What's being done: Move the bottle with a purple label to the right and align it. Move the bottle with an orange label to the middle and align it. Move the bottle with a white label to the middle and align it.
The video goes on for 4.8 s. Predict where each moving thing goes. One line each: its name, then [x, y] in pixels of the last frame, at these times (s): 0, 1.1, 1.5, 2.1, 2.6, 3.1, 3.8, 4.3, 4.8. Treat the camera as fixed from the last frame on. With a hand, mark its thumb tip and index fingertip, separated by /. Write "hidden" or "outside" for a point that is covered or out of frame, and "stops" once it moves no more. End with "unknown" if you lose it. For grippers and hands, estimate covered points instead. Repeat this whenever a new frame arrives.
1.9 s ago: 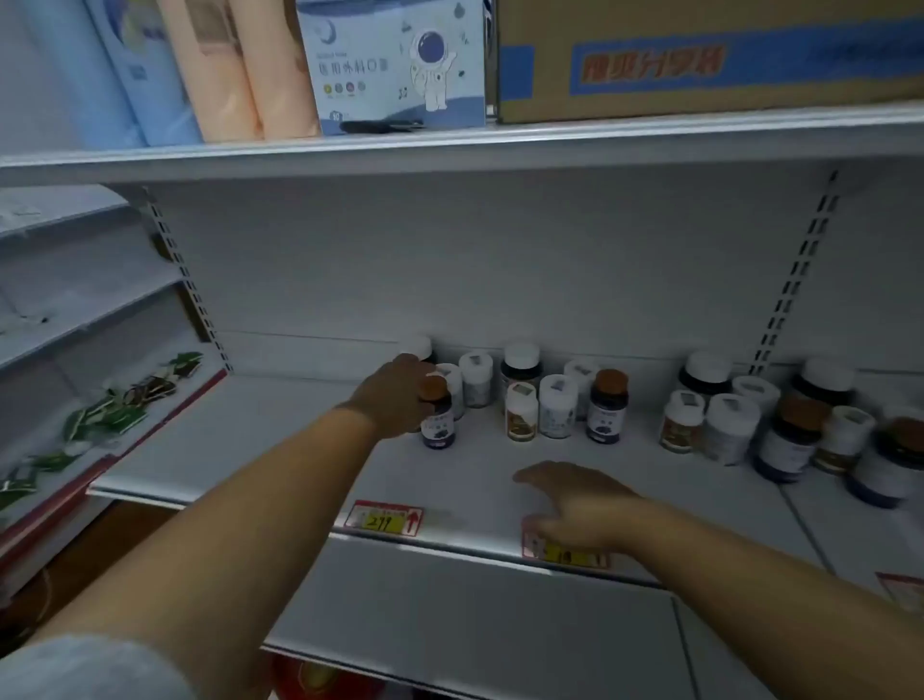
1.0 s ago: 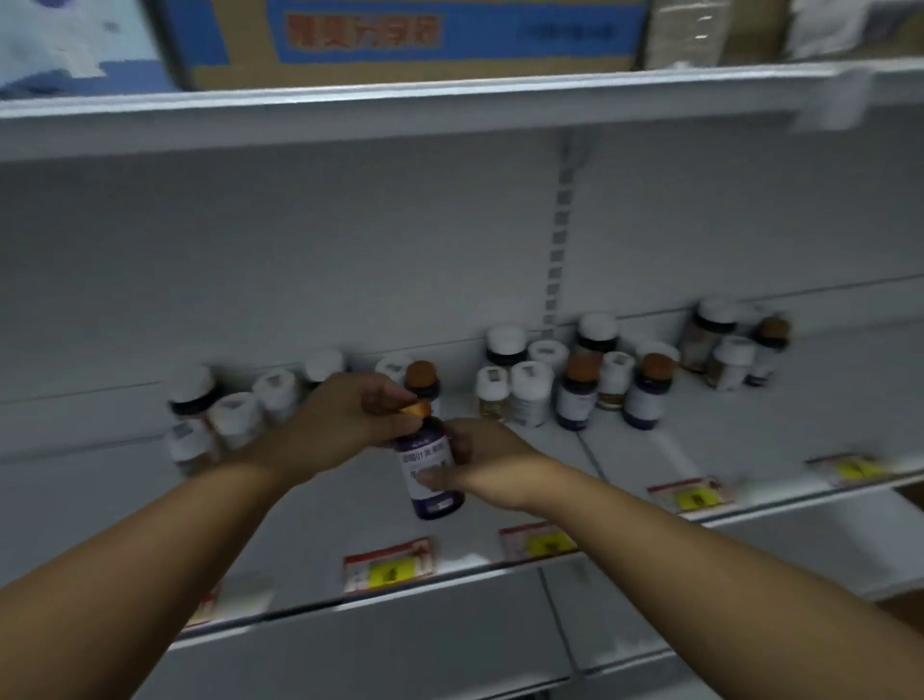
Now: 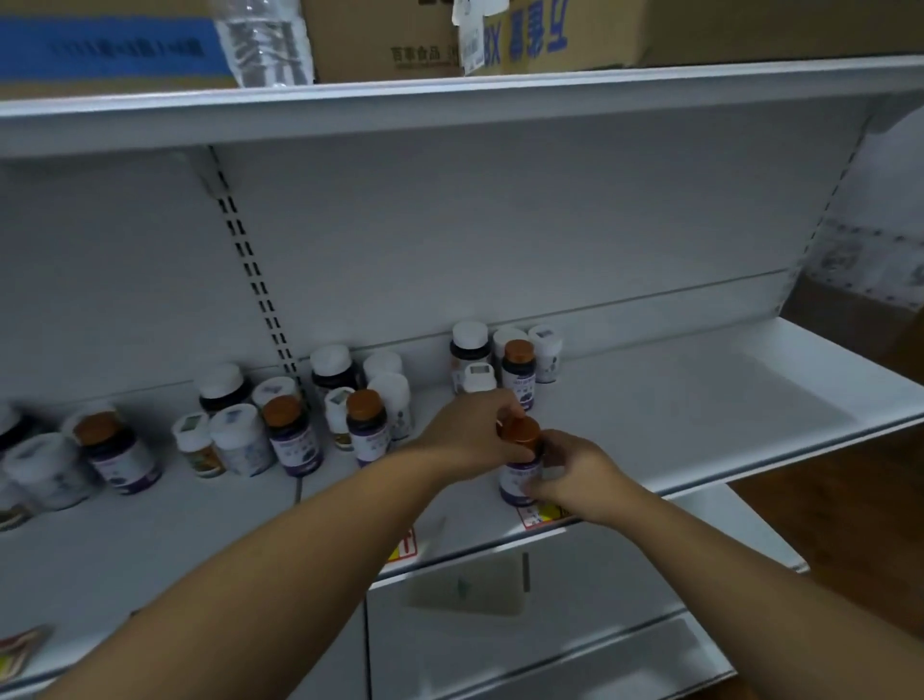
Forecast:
small white bottle with orange label: hidden outside outside [194, 509] [336, 494] hidden hidden hidden [350, 498]
white bottle with white and blue label: outside outside outside outside outside outside outside outside [26, 537]
left hand: [532, 451]/[523, 423] outside outside [188, 474]/[184, 470] [339, 488]/[336, 455] [188, 474]/[166, 404] outside outside [19, 517]/[3, 501]
right hand: [522, 488]/[518, 451] outside outside [180, 528]/[196, 519] [319, 527]/[329, 499] [165, 530]/[150, 453] outside outside [31, 555]/[34, 507]

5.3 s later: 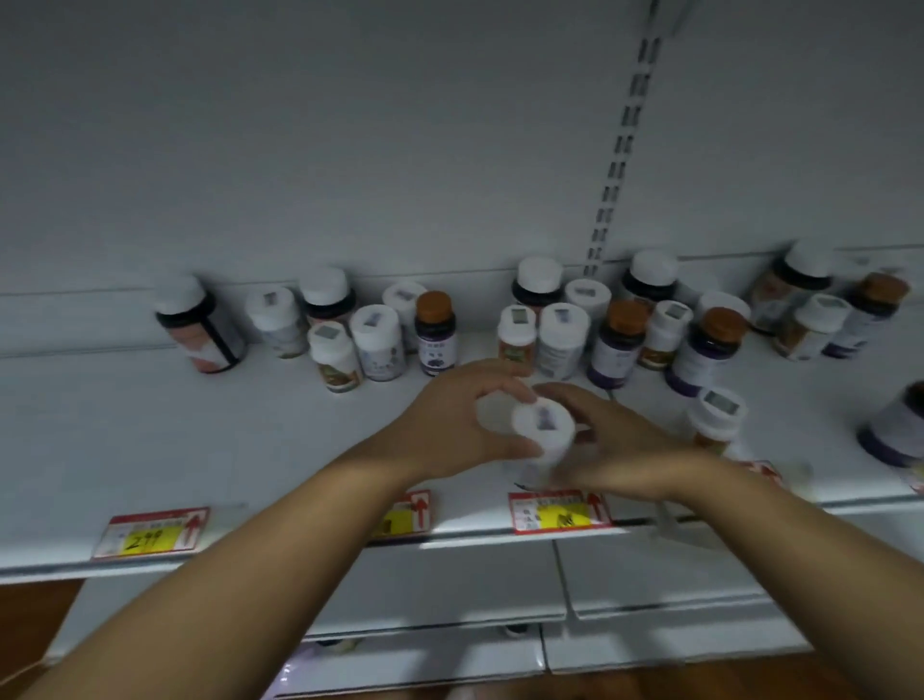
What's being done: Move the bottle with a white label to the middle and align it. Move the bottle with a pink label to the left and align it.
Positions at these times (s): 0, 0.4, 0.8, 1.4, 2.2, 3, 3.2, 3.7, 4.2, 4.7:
white bottle with gold-edged label: [277, 322] [280, 319] [270, 320] [299, 410] [226, 449] stops
pink-label dark bottle with white cap: [199, 325] [199, 325] [199, 325] [199, 325] [198, 324] [96, 387] [100, 397] [130, 440] [150, 418] [131, 459]
left hand: [534, 444]/[532, 407] [269, 328]/[277, 295] [285, 319]/[271, 297] [310, 390]/[321, 352] [190, 337]/[150, 283] outside/[34, 315] outside/[35, 310] outside/[36, 342] [67, 394]/[70, 337] [25, 428]/outside
right hand: [538, 473]/[524, 389] [426, 383]/[423, 301] [352, 411]/[351, 344] [322, 397]/[313, 378] [382, 389]/[369, 360] [24, 462]/[32, 413] [12, 460]/outside outside/[30, 475] [87, 473]/[115, 402] [152, 409]/[156, 357]

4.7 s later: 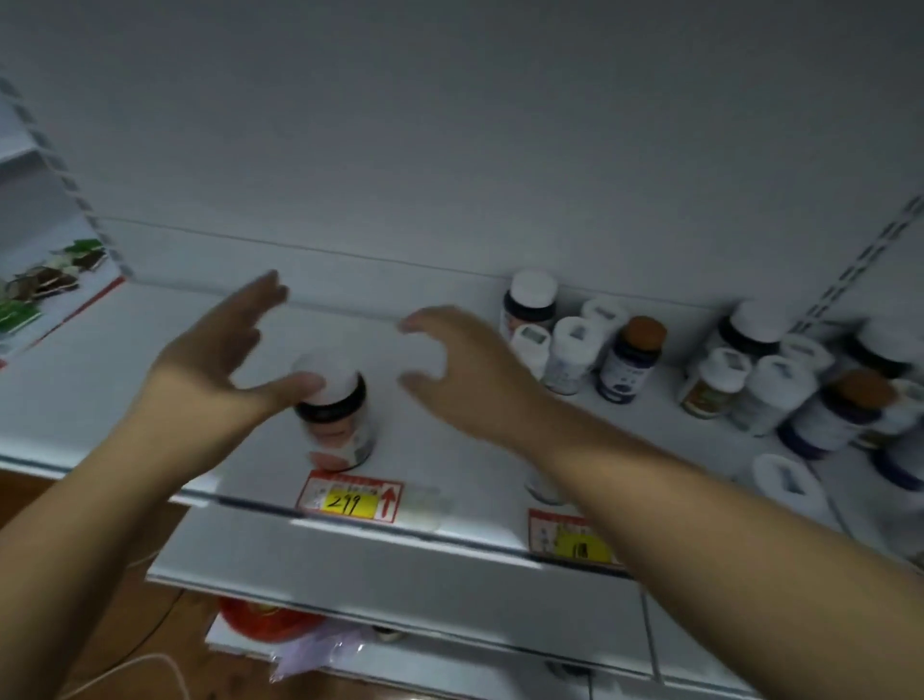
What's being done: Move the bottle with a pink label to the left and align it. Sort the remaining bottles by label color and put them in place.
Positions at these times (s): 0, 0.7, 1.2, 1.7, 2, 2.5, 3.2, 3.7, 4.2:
small white bottle with orange label: [530, 351] [525, 365] [786, 378] outside outside outside stops
purple-label bottle with orange cap: [904, 455] [904, 455] [904, 455] [904, 455] [904, 455] outside outside outside outside
left hand: [321, 376]/[287, 279] [510, 383]/[519, 356] [795, 411]/[810, 351] outside outside outside outside outside outside
right hand: [396, 378]/[399, 328] [534, 349]/[517, 332] [779, 335]/[775, 308] outside outside outside outside outside outside

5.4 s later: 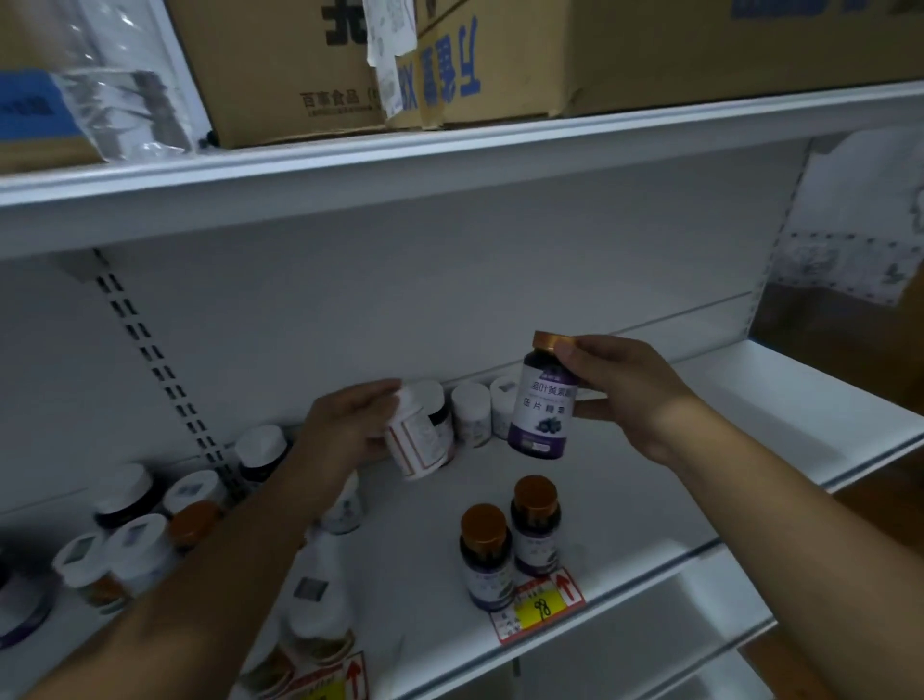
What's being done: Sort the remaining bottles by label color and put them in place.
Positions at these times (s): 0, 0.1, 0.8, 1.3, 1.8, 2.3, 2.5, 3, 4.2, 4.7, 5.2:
purple-label bottle with orange cap: [544, 395] [513, 401] [387, 483] [402, 473] [437, 477] [455, 515] stops
small white bottle with orange label: [413, 433] [385, 435] [288, 524] [196, 524] [230, 559] [249, 582] [237, 584] stops
small white bottle with orange label: [280, 514] [280, 514] [280, 514] [280, 514] [280, 514] [280, 514] [280, 514] [285, 518] [319, 522] [243, 496] [302, 548]
white bottle with white and blue label: [342, 505] [342, 505] [342, 505] [342, 505] [342, 505] [342, 505] [342, 505] [331, 493] [326, 472] [229, 511] outside
left hand: [390, 396]/[398, 378] [360, 387]/[391, 382] [257, 481]/[309, 427] [163, 493]/[179, 475] [212, 547]/[221, 525] [230, 593]/[243, 558] [222, 574]/[241, 538] [257, 502]/[279, 479] [310, 505]/[310, 484] [235, 491]/[232, 483] outside
right hand: [552, 342]/[541, 346] [517, 345]/[504, 353] [388, 417]/[367, 415] [405, 421]/[389, 414] [434, 452]/[430, 440] [458, 503]/[453, 489] [452, 493]/[459, 491] [326, 486]/[334, 435] [336, 433]/[323, 402] [246, 474]/[243, 429] outside/[60, 654]

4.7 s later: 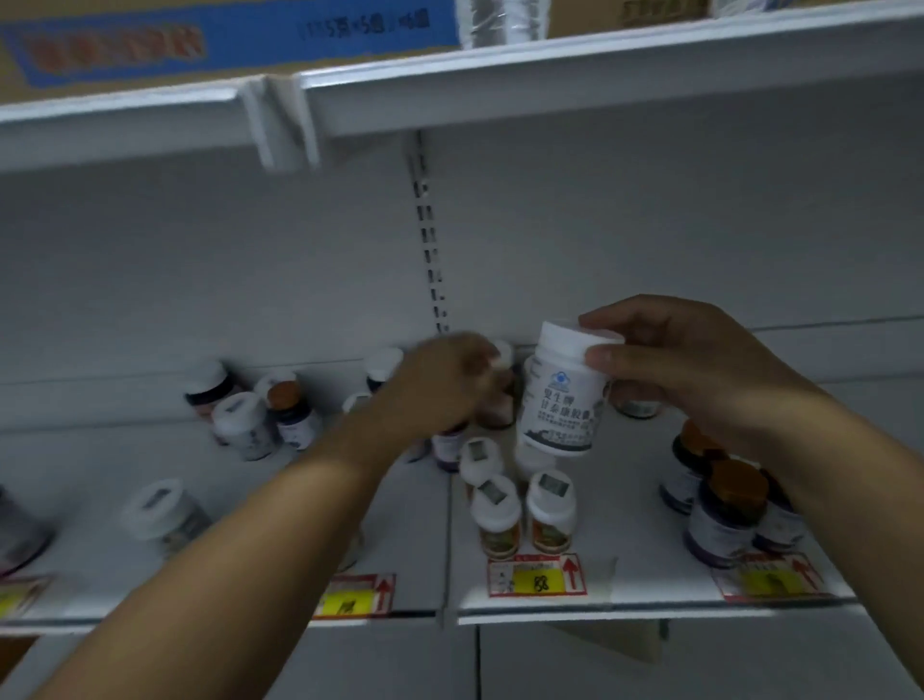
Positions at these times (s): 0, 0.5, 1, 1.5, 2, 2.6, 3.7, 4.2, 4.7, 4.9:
white bottle with white and blue label: [351, 548] [301, 525] [317, 524] stops
small white bottle with orange label: [492, 393] [535, 453] stops
white bottle with white and blue label: [566, 390] [374, 517] stops
small white bottle with orange label: [362, 417] [362, 417] [362, 417] [347, 421] [309, 400] [560, 372] hidden [491, 426] stops
purple-label bottle with orange cap: [293, 416] [293, 416] [293, 416] [293, 416] [293, 420] [305, 372] [482, 358] [794, 382] [754, 438] [754, 434]
left hand: [513, 383]/[501, 378] [302, 497]/[300, 486] [268, 479]/[270, 465] [192, 451]/[187, 441] [283, 405]/[286, 400] [294, 338]/[300, 327] [490, 321]/[476, 288] [629, 362]/[618, 346] [446, 359]/[438, 354] [415, 382]/[410, 364]
right hand: [612, 358]/[583, 322] [357, 522]/[367, 470] [350, 414]/[352, 396] [340, 411]/[353, 395] [323, 365]/[316, 341] [567, 348]/[564, 311] [472, 360]/[470, 300] [791, 378]/[817, 354] [753, 429]/[749, 423] [761, 399]/[756, 396]

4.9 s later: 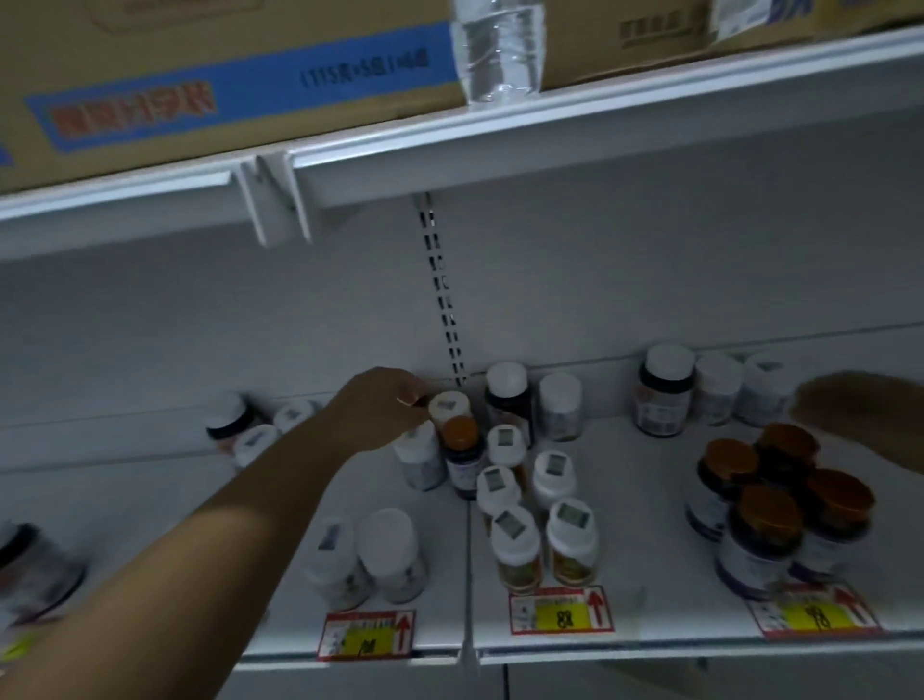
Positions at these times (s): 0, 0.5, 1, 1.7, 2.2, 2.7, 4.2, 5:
white bottle with white and blue label: [419, 455] [424, 453] [358, 408] [349, 476] hidden hidden hidden [271, 525]
purple-label bottle with orange cap: [463, 456] [464, 456] [425, 419] [413, 431] [696, 358] [786, 350] [739, 416] hidden
pink-label dark bottle with white cap: [664, 390] [664, 390] [664, 390] [664, 390] [664, 390] [664, 390] [637, 339] [118, 455]
white bottle with gold-edged label: [716, 387] [716, 387] [716, 387] [716, 387] [716, 387] [716, 387] [732, 339] [211, 504]
left hand: [428, 411]/[422, 393] [419, 455]/[418, 421] [337, 377]/[348, 369] [330, 475]/[355, 435] unknown
right hand: [788, 418]/[783, 413] [462, 438]/[472, 429] [413, 373]/[421, 373] [403, 375]/[421, 368] [719, 297]/[734, 289] [792, 314]/[804, 305] [712, 282]/[685, 311] [160, 474]/[228, 451]

